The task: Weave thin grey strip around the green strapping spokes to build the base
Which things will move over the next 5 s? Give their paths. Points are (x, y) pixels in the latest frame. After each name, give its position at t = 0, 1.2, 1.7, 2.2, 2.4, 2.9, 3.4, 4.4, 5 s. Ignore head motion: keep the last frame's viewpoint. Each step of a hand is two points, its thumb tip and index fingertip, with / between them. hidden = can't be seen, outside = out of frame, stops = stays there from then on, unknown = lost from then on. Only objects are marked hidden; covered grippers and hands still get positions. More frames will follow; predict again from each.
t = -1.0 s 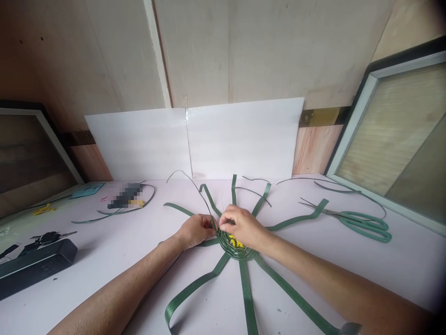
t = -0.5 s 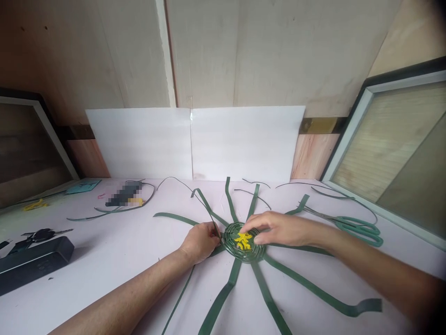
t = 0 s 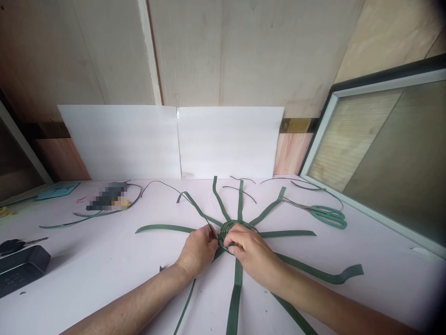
left hand: (211, 243)/(217, 245) (207, 244)/(211, 249) (208, 238)/(209, 244) (209, 237)/(207, 241) (209, 238)/(208, 243) (209, 237)/(211, 243) (208, 239)/(210, 245) (222, 232)/(221, 238) (221, 233)/(226, 238)
right hand: (234, 249)/(227, 255) (223, 237)/(224, 244) (219, 240)/(222, 246) (223, 236)/(222, 241) (225, 241)/(222, 242) (227, 246)/(223, 247) (237, 249)/(230, 258) (229, 266)/(230, 262) (239, 258)/(235, 264)

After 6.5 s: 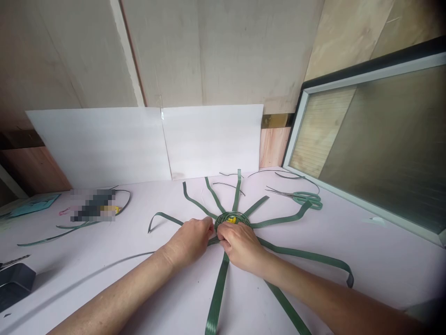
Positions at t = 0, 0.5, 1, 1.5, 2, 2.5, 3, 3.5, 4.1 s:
thin grey weaving strip: (209, 236) (211, 232) (211, 233) (212, 233) (214, 233) (216, 227) (215, 229) (203, 225) (206, 222)
left hand: (204, 230)/(209, 235) (203, 236)/(205, 243) (200, 232)/(202, 236) (205, 230)/(207, 233) (209, 227)/(206, 233) (209, 220)/(215, 226) (210, 225)/(213, 231) (215, 227)/(218, 230) (217, 226)/(215, 227)
right hand: (226, 241)/(223, 244) (227, 240)/(223, 242) (224, 240)/(220, 237) (226, 238)/(221, 236) (227, 239)/(222, 239) (229, 238)/(227, 241) (230, 239)/(230, 240) (226, 234)/(227, 238) (221, 232)/(222, 231)

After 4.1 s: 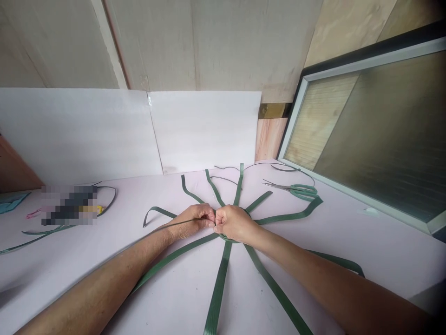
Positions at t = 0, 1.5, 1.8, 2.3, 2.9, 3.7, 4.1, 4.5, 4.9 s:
green strapping basket base with yellow centre: (234, 224) (241, 238) (245, 237) (245, 236) (247, 235) (242, 235) stops
thin grey weaving strip: (202, 220) (214, 282) (221, 295) (218, 277) (229, 281) (221, 267) (214, 250) (219, 264) (212, 266)
left hand: (215, 225)/(213, 225) (219, 256)/(223, 263) (225, 259)/(230, 267) (221, 249)/(225, 258) (225, 257)/(233, 260) (222, 263)/(230, 264) (226, 257)/(228, 258) (232, 263)/(229, 258) (225, 254)/(226, 253)
right hand: (218, 230)/(219, 229) (260, 263)/(246, 259) (250, 272)/(238, 260) (254, 272)/(235, 249) (271, 259)/(251, 249) (243, 252)/(242, 261) (245, 253)/(244, 263) (246, 253)/(243, 261) (237, 255)/(237, 257)

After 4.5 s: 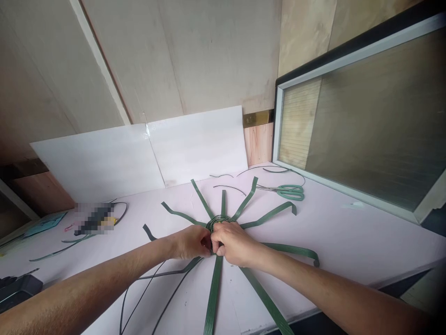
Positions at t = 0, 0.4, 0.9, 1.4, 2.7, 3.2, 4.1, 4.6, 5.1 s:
green strapping basket base with yellow centre: (222, 232) (222, 232) (221, 233) (221, 233) (219, 231) (220, 231) (206, 228) stops
thin grey weaving strip: (198, 259) (193, 261) (187, 256) (186, 258) (187, 254) (186, 257) (182, 266) stops
left hand: (207, 257)/(206, 253) (206, 251)/(207, 251) (178, 255)/(179, 262) (179, 269)/(169, 272) (201, 238)/(204, 241) (205, 239)/(209, 236) (190, 240)/(196, 237) stops
right hand: (224, 250)/(218, 256) (216, 252)/(214, 253) (220, 249)/(217, 253) (218, 248)/(213, 253) (216, 242)/(215, 245) (214, 234)/(217, 239) (205, 242)/(201, 215) (203, 249)/(199, 218) (202, 238)/(196, 238)

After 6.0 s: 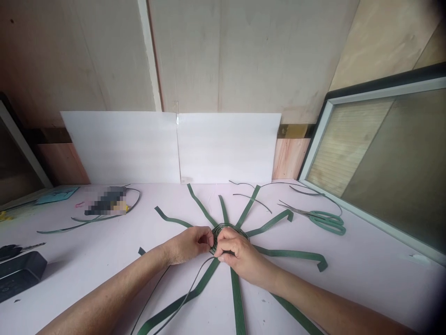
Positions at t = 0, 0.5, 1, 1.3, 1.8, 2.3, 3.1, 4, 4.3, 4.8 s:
thin grey weaving strip: (208, 260) (206, 259) (197, 249) (198, 251) (204, 249) (201, 252) (180, 255) (196, 247) (196, 226) (195, 220)
left hand: (209, 250)/(211, 249) (210, 245)/(212, 243) (192, 232)/(191, 241) (189, 244)/(188, 250) (197, 254)/(197, 261) (189, 244)/(186, 250) (189, 254)/(194, 262) (201, 241)/(209, 240) (206, 239)/(208, 243) (210, 246)/(210, 243)
right hand: (223, 255)/(219, 263) (216, 255)/(215, 252) (222, 249)/(219, 255) (222, 248)/(218, 255) (217, 249)/(213, 252) (217, 251)/(215, 258) (220, 258)/(210, 253) (224, 256)/(214, 257) (220, 247)/(218, 255) (220, 245)/(219, 250)

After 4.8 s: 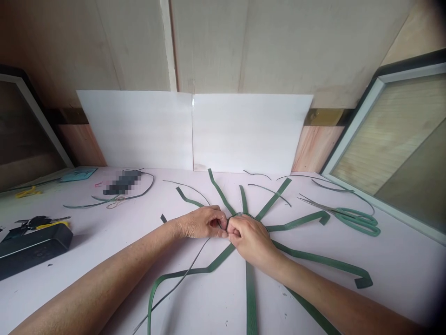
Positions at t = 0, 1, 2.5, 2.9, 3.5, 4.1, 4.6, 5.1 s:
thin grey weaving strip: (210, 207) (220, 205) (214, 220) (216, 223) (204, 221) (219, 200) (228, 210) (226, 208)
left hand: (226, 234)/(225, 231) (227, 230)/(223, 231) (209, 227)/(218, 236) (217, 232)/(230, 236) (219, 238)/(220, 242) (212, 181)/(205, 190) (231, 195)/(229, 198) (227, 195)/(230, 193)
right hand: (236, 233)/(236, 238) (245, 244)/(232, 238) (243, 243)/(229, 244) (243, 244)/(229, 245) (244, 244)/(230, 246) (241, 242)/(229, 248) (235, 240)/(228, 244) (235, 238)/(235, 247)

